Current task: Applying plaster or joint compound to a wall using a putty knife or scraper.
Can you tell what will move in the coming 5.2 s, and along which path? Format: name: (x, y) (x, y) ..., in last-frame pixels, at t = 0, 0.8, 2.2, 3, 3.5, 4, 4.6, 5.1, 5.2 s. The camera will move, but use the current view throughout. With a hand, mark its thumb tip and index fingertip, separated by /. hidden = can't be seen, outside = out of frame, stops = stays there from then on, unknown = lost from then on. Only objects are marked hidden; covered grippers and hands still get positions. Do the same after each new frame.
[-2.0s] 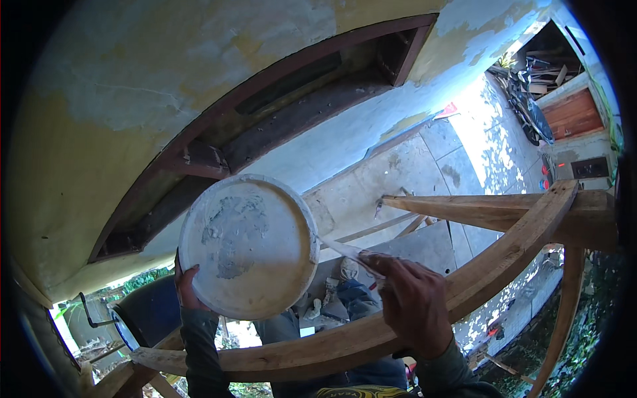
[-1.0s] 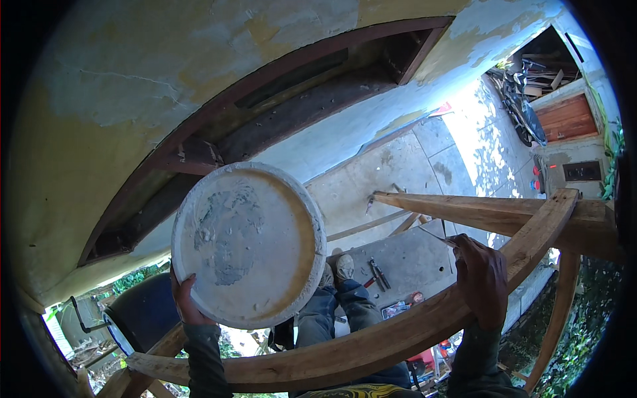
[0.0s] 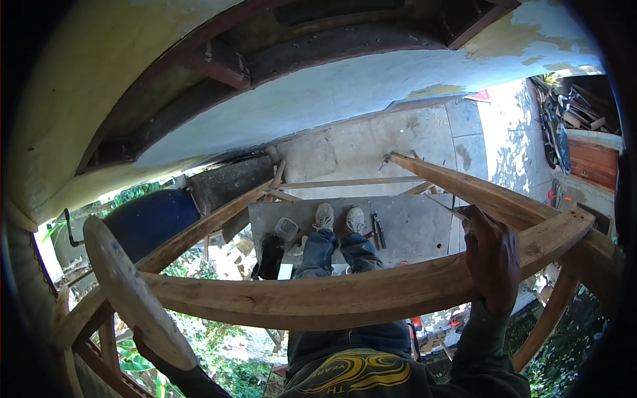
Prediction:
round white plastic lid: (137, 293) (232, 333) (347, 95) (343, 82) (344, 91) (352, 105) (351, 109) (349, 98) (346, 97)
flat plaster-covered scraper: (448, 207) (463, 205) (461, 191) (471, 182) (477, 173) (480, 176) (512, 188) (511, 322) (509, 267)
left hand: (142, 290)/(155, 282) (207, 280)/(210, 266) (294, 98)/(290, 77) (298, 95)/(288, 78) (299, 103)/(288, 82) (304, 116)/(291, 91) (297, 115)/(285, 86) (292, 101)/(280, 68) (293, 101)/(279, 68)
right hand: (475, 229)/(469, 216) (483, 230)/(481, 209) (476, 204)/(474, 178) (488, 197)/(490, 180) (495, 193)/(493, 169) (498, 199)/(499, 170) (521, 220)/(528, 207) (499, 301)/(504, 313) (488, 273)/(501, 270)

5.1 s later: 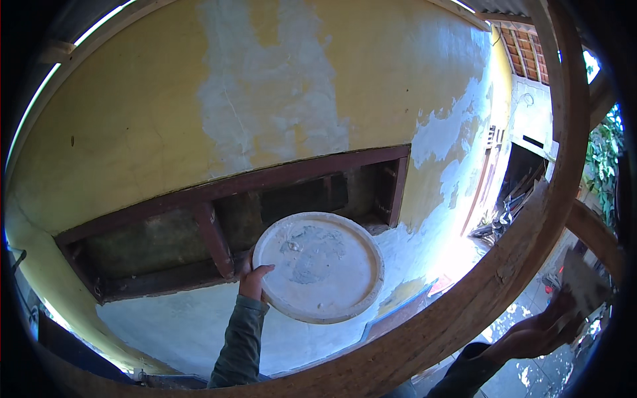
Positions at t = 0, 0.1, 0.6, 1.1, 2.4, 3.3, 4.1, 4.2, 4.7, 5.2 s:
round white plastic lid: (318, 268) (316, 268) (312, 266) (304, 271) (278, 329) (278, 335) (288, 339) (287, 340) (288, 339) (283, 343)
flat plaster-covered scraper: (585, 282) (539, 292) (313, 250) (301, 270) (310, 84) (317, 80) (298, 102) (292, 106) (339, 127) (309, 104)
left hand: (271, 268)/(263, 245) (272, 269)/(262, 245) (285, 276)/(262, 250) (281, 281)/(255, 253) (239, 353)/(225, 336) (245, 358)/(229, 344) (255, 364)/(248, 349) (254, 364)/(244, 348) (252, 361)/(235, 345) (251, 365)/(231, 351)
right hand: (558, 299)/(575, 297) (530, 319)/(539, 309) (338, 256)/(329, 247) (323, 264)/(306, 260) (318, 103)/(305, 94) (318, 95)/(312, 83) (312, 122)/(298, 112) (308, 129)/(295, 119) (350, 145)/(337, 133) (319, 123)/(305, 113)

